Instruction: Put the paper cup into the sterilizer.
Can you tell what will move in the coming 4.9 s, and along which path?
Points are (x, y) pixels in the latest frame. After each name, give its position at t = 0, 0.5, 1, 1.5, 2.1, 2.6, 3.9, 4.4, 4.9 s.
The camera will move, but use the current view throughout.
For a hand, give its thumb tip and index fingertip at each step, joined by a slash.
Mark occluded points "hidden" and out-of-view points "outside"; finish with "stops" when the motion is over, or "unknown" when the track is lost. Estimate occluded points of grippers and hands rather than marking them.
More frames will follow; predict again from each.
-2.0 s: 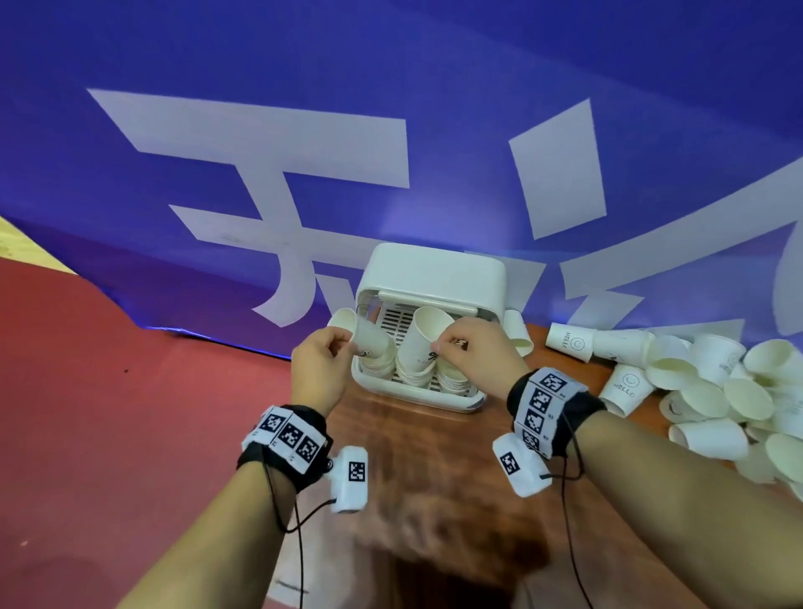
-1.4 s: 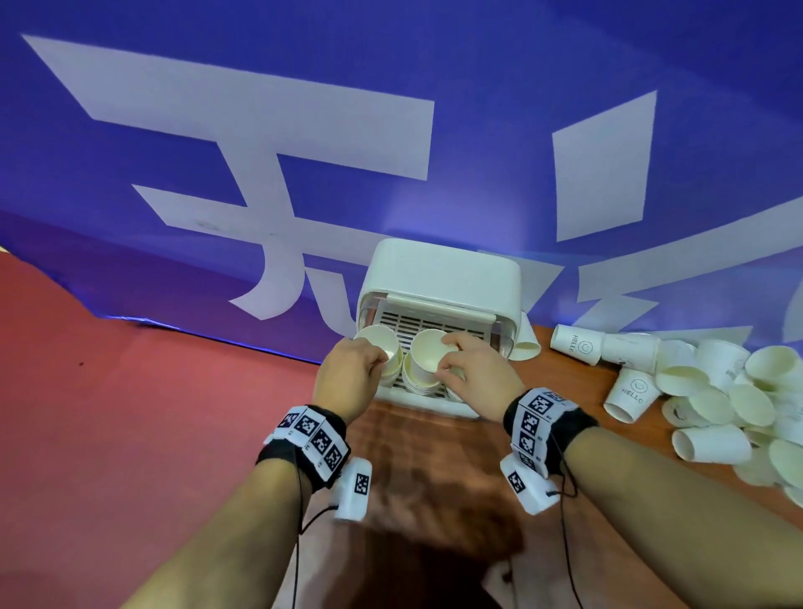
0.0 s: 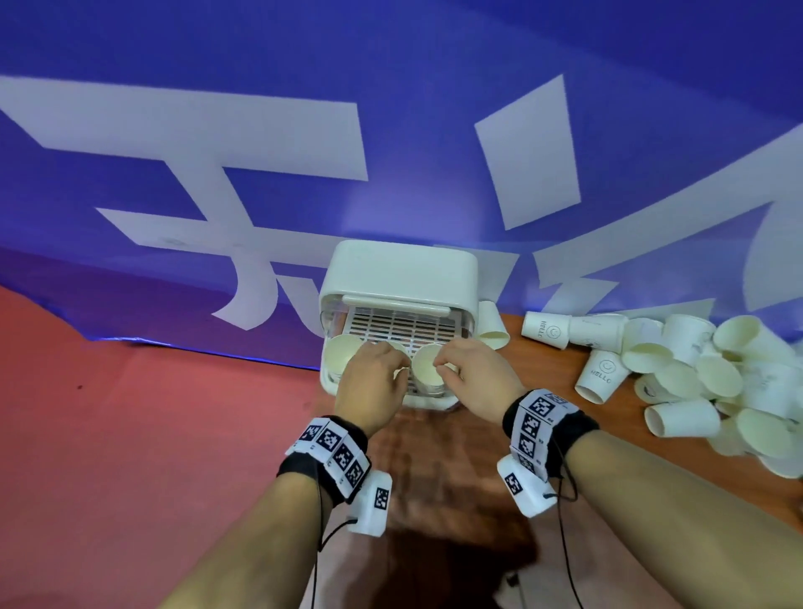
white paper cup with black print: (491, 325) (491, 325) (491, 325) (504, 327) (523, 363) (417, 362) (346, 353) stops
paper cup with blue logo: (597, 331) (597, 331) (597, 331) (598, 332) (582, 327) (482, 344) (389, 357) stops
left hand: (403, 374)/(408, 371) (549, 372)/(546, 372) (537, 365)/(527, 333) (536, 356)/(514, 324) (520, 356)/(521, 341) (400, 362)/(406, 362) (339, 375)/(342, 382) (349, 366)/(349, 357) (481, 363)/(489, 359)
right hand: (441, 366)/(436, 368) (609, 363)/(597, 352) (621, 347)/(615, 322) (619, 346)/(608, 328) (620, 330)/(629, 329) (515, 337)/(518, 353) (394, 375)/(400, 382) (396, 380)/(390, 361) (540, 367)/(528, 347)

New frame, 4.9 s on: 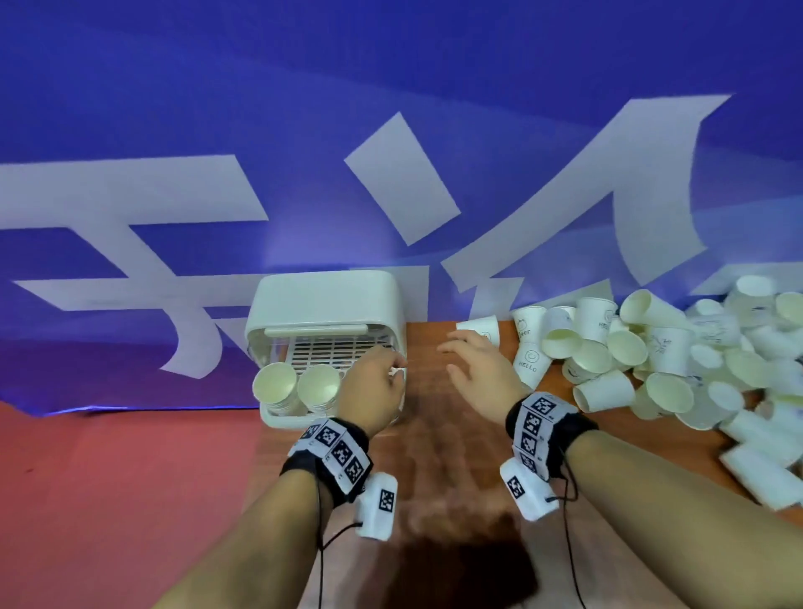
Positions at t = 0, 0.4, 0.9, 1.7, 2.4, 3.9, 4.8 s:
HELLO smiley paper cup: (478, 330) (478, 330) (493, 329) (483, 340) (451, 340) (318, 382) (315, 386)
white paper cup: (558, 321) (558, 321) (559, 330) (561, 345) (500, 332) (359, 373) (362, 379)
left hand: (399, 372)/(406, 367) (488, 358)/(495, 353) (493, 349)/(507, 324) (493, 346)/(480, 339) (452, 341)/(446, 348) (317, 396)/(320, 403) (293, 399)/(298, 388)
right hand: (451, 366)/(440, 350) (576, 359)/(561, 334) (581, 360)/(544, 324) (574, 345)/(560, 337) (537, 321)/(529, 318) (368, 382)/(371, 384) (364, 396)/(362, 381)

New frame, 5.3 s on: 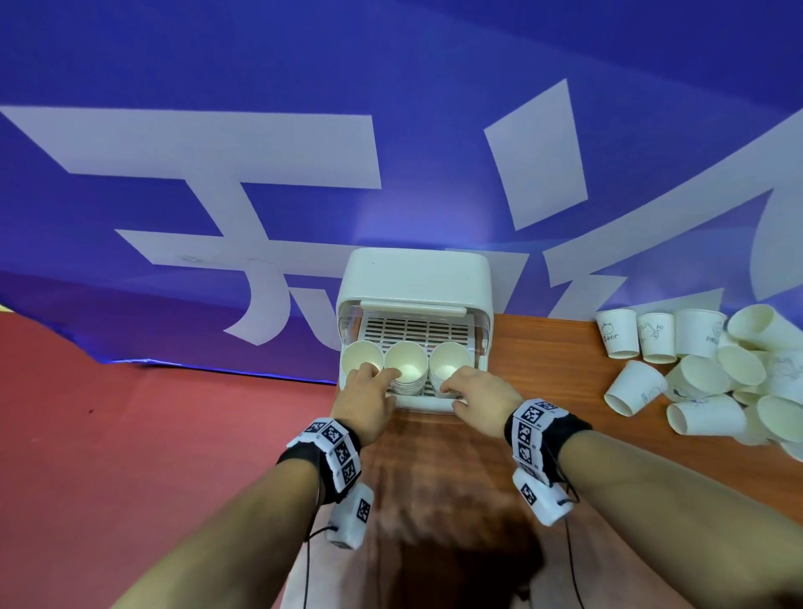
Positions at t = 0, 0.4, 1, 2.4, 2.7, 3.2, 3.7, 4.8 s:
white paper cup with black print: (361, 359) (361, 359) (372, 326) hidden hidden hidden hidden hidden
HELLO smiley paper cup: (405, 363) (406, 361) (415, 329) hidden hidden hidden hidden hidden
white paper cup: (450, 362) (450, 359) (457, 326) hidden hidden hidden hidden hidden
stack of paper cups: (360, 363) (360, 363) (371, 332) (377, 322) stops
stack of paper cups: (406, 370) (407, 368) (416, 340) (415, 328) stops
stack of paper cups: (449, 368) (449, 365) (456, 335) (452, 328) stops
HELLO smiley paper cup: (635, 388) (635, 388) (635, 388) (635, 388) (635, 388) (635, 388) (650, 383) (609, 374)
paper cup with blue logo: (698, 378) (698, 378) (698, 378) (698, 378) (698, 378) (698, 378) (696, 376) (641, 365)
left hand: (391, 396)/(397, 371) (398, 384)/(395, 378) (407, 346)/(403, 344) (421, 374)/(418, 335) (479, 395)/(475, 363) (636, 398)/(634, 369) (670, 396)/(664, 359) (612, 376)/(605, 381)
right hand: (457, 399)/(441, 390) (450, 400)/(433, 382) (450, 362)/(439, 334) (472, 380)/(458, 340) (547, 405)/(534, 363) (721, 421)/(703, 380) (739, 399)/(716, 370) (688, 383)/(667, 365)

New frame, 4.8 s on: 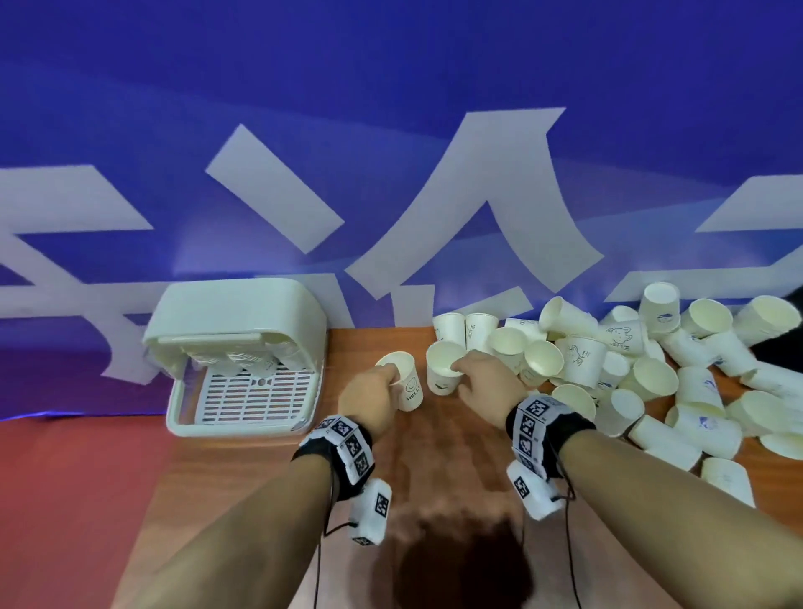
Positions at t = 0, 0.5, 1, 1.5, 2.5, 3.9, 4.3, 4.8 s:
HELLO smiley paper cup: (401, 380) (251, 387) (181, 396) (203, 403) (197, 405) stops
paper cup with blue logo: (444, 367) (297, 387) (236, 389) (242, 396) stops
paper cup with blue logo: (507, 401) (507, 401) (507, 401) (507, 401) (507, 401) (517, 406) (451, 406) (261, 395)
paper cup with percent mark: (572, 403) (572, 403) (572, 403) (572, 403) (572, 403) (579, 406) (493, 400) (310, 392)
left hand: (398, 383)/(391, 388) (237, 392)/(237, 404) (170, 409)/(175, 411) (182, 416)/(192, 415) (305, 397)/(314, 389) (510, 412)/(513, 392) (444, 398)/(441, 398) (251, 396)/(245, 409)
right hand: (462, 381)/(451, 365) (292, 389)/(299, 392) (229, 394)/(231, 392) (236, 409)/(241, 406) (357, 403)/(351, 382) (594, 427)/(583, 410) (510, 400)/(502, 399) (316, 387)/(317, 392)

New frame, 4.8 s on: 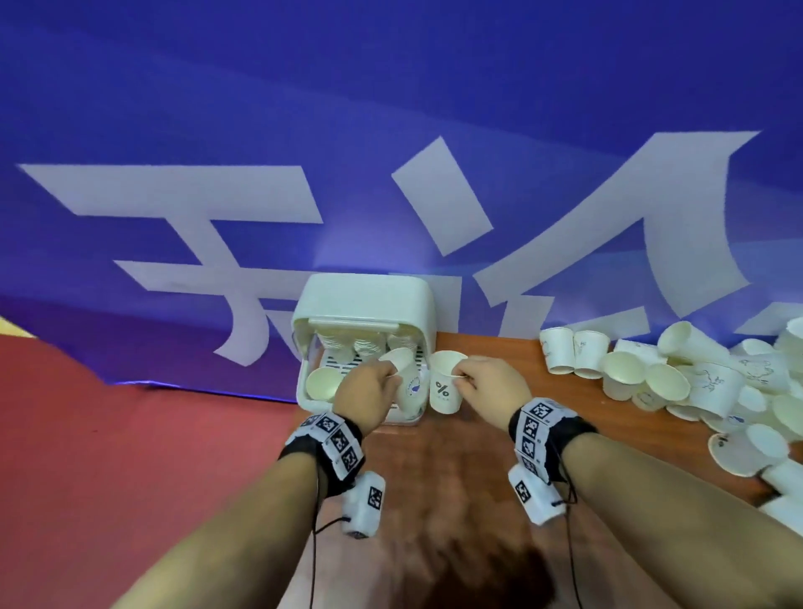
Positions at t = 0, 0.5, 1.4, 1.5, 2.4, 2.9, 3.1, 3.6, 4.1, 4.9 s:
paper cup with blue logo: (404, 378) (341, 365) (364, 386) (363, 386) (363, 387) (363, 387) (363, 387) (363, 387) (363, 387) hidden
paper cup with percent mark: (445, 382) (393, 373) (397, 383) (397, 385) stops
HELLO smiley paper cup: (624, 374) (624, 374) (624, 374) (624, 374) (624, 374) (624, 374) (620, 372) (586, 382) (457, 384) (315, 368)
paper cup with deer print: (662, 385) (662, 385) (662, 385) (662, 385) (662, 385) (662, 385) (663, 384) (632, 378) (492, 387) (362, 371)
left hand: (397, 377)/(390, 389) (338, 379)/(342, 384) (363, 395)/(365, 396) (361, 395)/(365, 396) (520, 386)/(518, 388) (622, 401)/(631, 387) (628, 411)/(639, 390) (583, 395)/(587, 387) (459, 381)/(455, 385) (306, 373)/(310, 380)
right hand: (458, 377)/(455, 382) (404, 376)/(403, 384) (403, 393)/(402, 396) (404, 396)/(402, 398) (584, 400)/(577, 384) (678, 411)/(666, 390) (680, 418)/(663, 394) (654, 402)/(644, 385) (505, 381)/(504, 381) (370, 367)/(372, 373)

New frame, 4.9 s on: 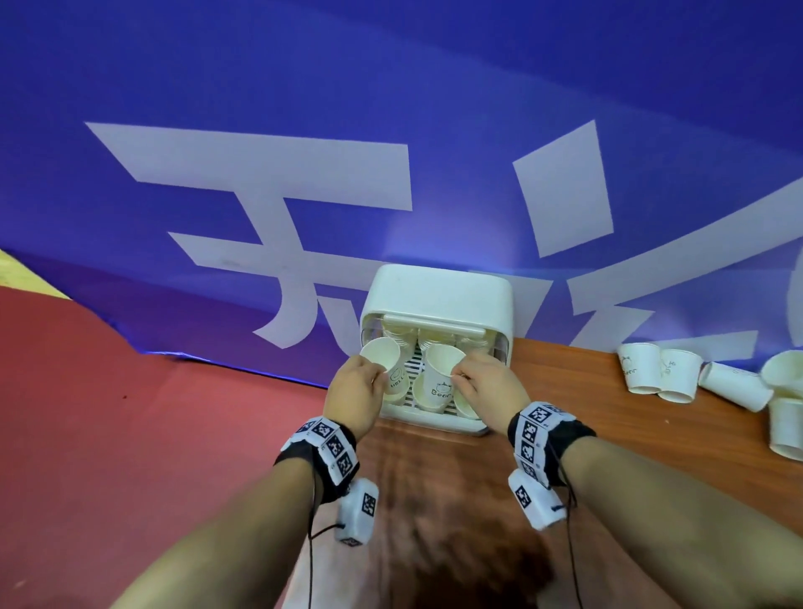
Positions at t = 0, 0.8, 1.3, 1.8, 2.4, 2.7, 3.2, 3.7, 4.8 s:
paper cup with deer print: (438, 375) (425, 387) stops
paper cup with bear print: (640, 368) (640, 368) (640, 368) (640, 368) (640, 368) (644, 366) (630, 385) (633, 378) (418, 367)
paper cup with Hi doodle: (679, 375) (679, 375) (679, 375) (679, 375) (679, 375) (677, 373) (665, 389) (676, 380) (484, 377)
left hand: (383, 375)/(386, 382) (388, 396)/(391, 397) (397, 388)/(395, 380) (532, 391)/(536, 392) (668, 382)/(664, 375) (665, 374)/(656, 350) (656, 386)/(638, 359) (651, 372)/(640, 380) (418, 374)/(420, 383)
right hand: (456, 375)/(455, 381) (431, 395)/(430, 401) (443, 389)/(435, 379) (602, 403)/(589, 388) (747, 394)/(736, 369) (719, 379)/(712, 355) (695, 388)/(693, 361) (714, 387)/(704, 386) (501, 383)/(503, 397)

